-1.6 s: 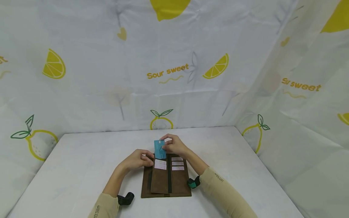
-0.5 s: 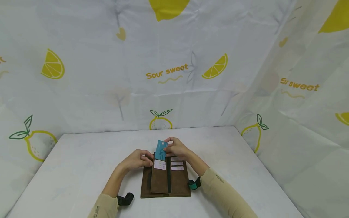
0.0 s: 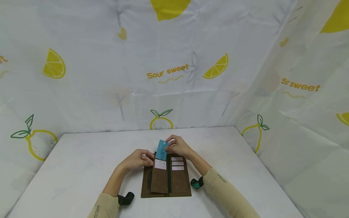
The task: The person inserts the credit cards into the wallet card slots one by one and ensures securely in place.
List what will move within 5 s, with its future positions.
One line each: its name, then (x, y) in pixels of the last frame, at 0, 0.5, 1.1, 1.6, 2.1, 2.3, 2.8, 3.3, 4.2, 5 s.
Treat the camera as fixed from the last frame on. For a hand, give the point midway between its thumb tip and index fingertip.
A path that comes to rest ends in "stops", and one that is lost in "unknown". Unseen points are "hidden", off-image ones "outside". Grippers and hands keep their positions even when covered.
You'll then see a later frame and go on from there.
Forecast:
teal credit card: (162, 150) (160, 149) (160, 149) (162, 150) (162, 152) (162, 153) (161, 154) (160, 156) stops
right hand: (169, 146) (169, 146) (169, 148) (171, 148) (170, 150) (169, 150) (167, 153) (167, 157) (167, 158) (169, 155)

